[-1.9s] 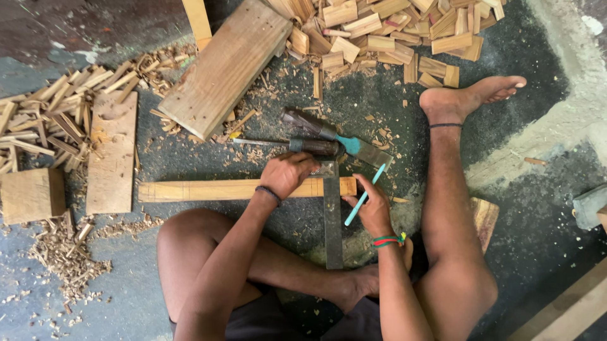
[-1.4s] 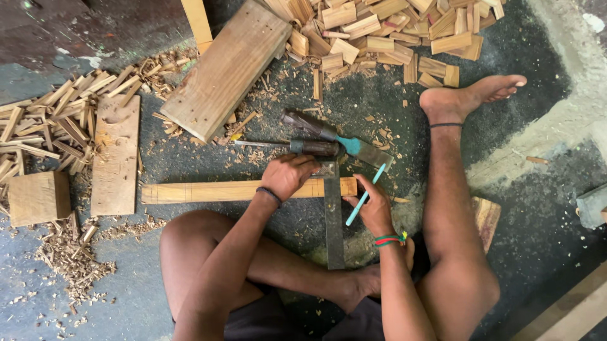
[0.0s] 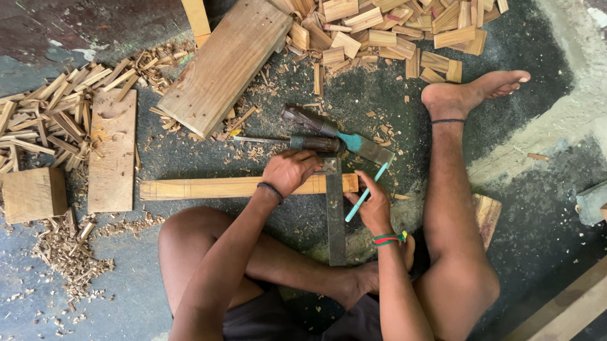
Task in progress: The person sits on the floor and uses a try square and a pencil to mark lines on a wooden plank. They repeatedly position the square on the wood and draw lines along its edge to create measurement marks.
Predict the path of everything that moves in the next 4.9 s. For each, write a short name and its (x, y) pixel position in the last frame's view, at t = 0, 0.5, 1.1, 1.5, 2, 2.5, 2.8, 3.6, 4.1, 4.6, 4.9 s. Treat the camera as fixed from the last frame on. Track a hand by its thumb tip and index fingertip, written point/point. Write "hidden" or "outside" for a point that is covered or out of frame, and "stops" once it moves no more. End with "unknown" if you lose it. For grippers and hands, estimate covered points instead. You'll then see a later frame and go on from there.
turquoise pencil: (367, 191) (367, 192) (369, 193) (368, 195) (368, 195) (404, 196) (390, 202) (368, 213) (374, 204) (375, 206) (367, 195)
right hand: (346, 196)/(356, 171) (348, 196)/(358, 171) (348, 196)/(358, 171) (348, 195)/(358, 173) (350, 196)/(357, 173) (407, 186)/(396, 170) (379, 186)/(370, 180) (355, 199)/(357, 199) (358, 192)/(361, 188) (360, 195)/(359, 194) (353, 184)/(353, 178)

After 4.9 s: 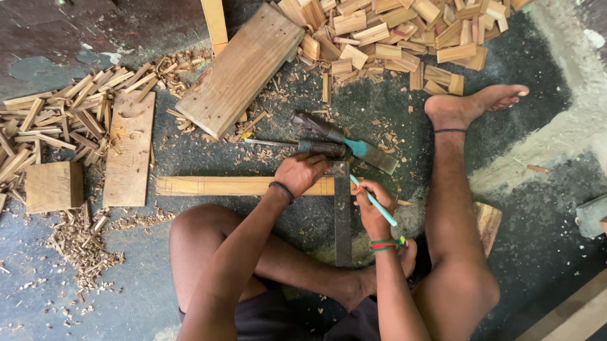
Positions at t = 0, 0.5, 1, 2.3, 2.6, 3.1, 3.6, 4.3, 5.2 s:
long narrow wooden plank: (260, 186) (260, 186) (260, 186) (267, 189) (275, 200) (284, 186) (287, 185) (282, 183) (282, 183)
metal try square: (342, 203) (342, 204) (342, 207) (419, 303) (416, 303) (429, 300) (443, 267) (365, 309) (318, 192)
turquoise pencil: (374, 201) (383, 219) (434, 246) (434, 339) (431, 334) (444, 330) (458, 301) (385, 321) (397, 262)
left hand: (324, 171)/(326, 165) (324, 168)/(326, 162) (321, 175)/(319, 169) (296, 200)/(283, 170) (297, 215)/(288, 187) (302, 197)/(308, 176) (310, 204)/(308, 170) (348, 279)/(344, 255) (294, 154)/(289, 152)
right hand: (359, 189)/(360, 184) (371, 209)/(369, 210) (438, 224)/(423, 210) (420, 307)/(407, 306) (419, 300)/(405, 297) (440, 294)/(426, 283) (455, 264)/(438, 256) (363, 295)/(354, 294) (389, 237)/(385, 230)

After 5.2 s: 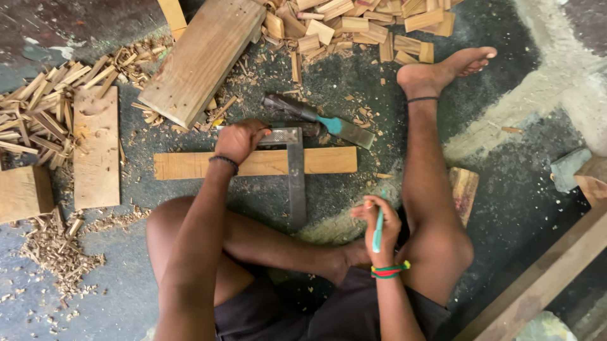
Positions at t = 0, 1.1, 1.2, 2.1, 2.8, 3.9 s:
metal try square: (296, 169) (304, 173) (305, 173) stops
turquoise pencil: (378, 228) (350, 162) stops
left hand: (268, 132)/(263, 130) (281, 146)/(284, 132) (282, 147)/(285, 133) (283, 147)/(287, 134) stops
right hand: (369, 205)/(365, 199) (333, 160)/(349, 138) (333, 160)/(349, 139) (332, 158)/(349, 139) (333, 157)/(347, 138) (338, 157)/(354, 138)

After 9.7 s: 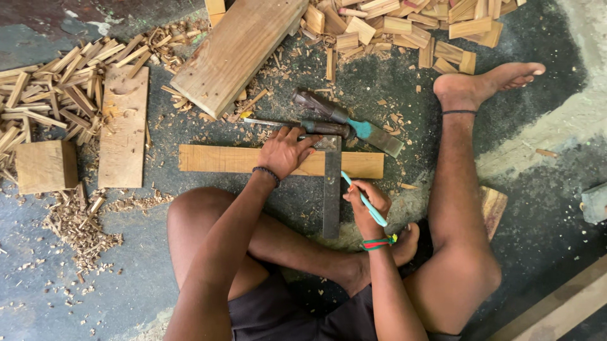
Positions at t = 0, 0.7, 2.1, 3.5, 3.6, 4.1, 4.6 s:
metal try square: (332, 177) (332, 176) (332, 178) (395, 283) (403, 293) (373, 242) (341, 188)
turquoise pencil: (364, 199) (373, 201) (364, 194) (413, 306) (411, 295) (403, 241) (394, 189)
left hand: (313, 150)/(318, 136) (312, 149)/(319, 135) (312, 150)/(319, 137) (394, 257)/(402, 248) (397, 270)/(409, 261) (394, 244)/(405, 235) (321, 163)/(320, 148)
right hand: (354, 186)/(353, 181) (361, 188)/(362, 186) (352, 183)/(356, 176) (391, 218)/(395, 214) (390, 219)/(395, 214) (374, 210)/(381, 203) (380, 185)/(390, 174)

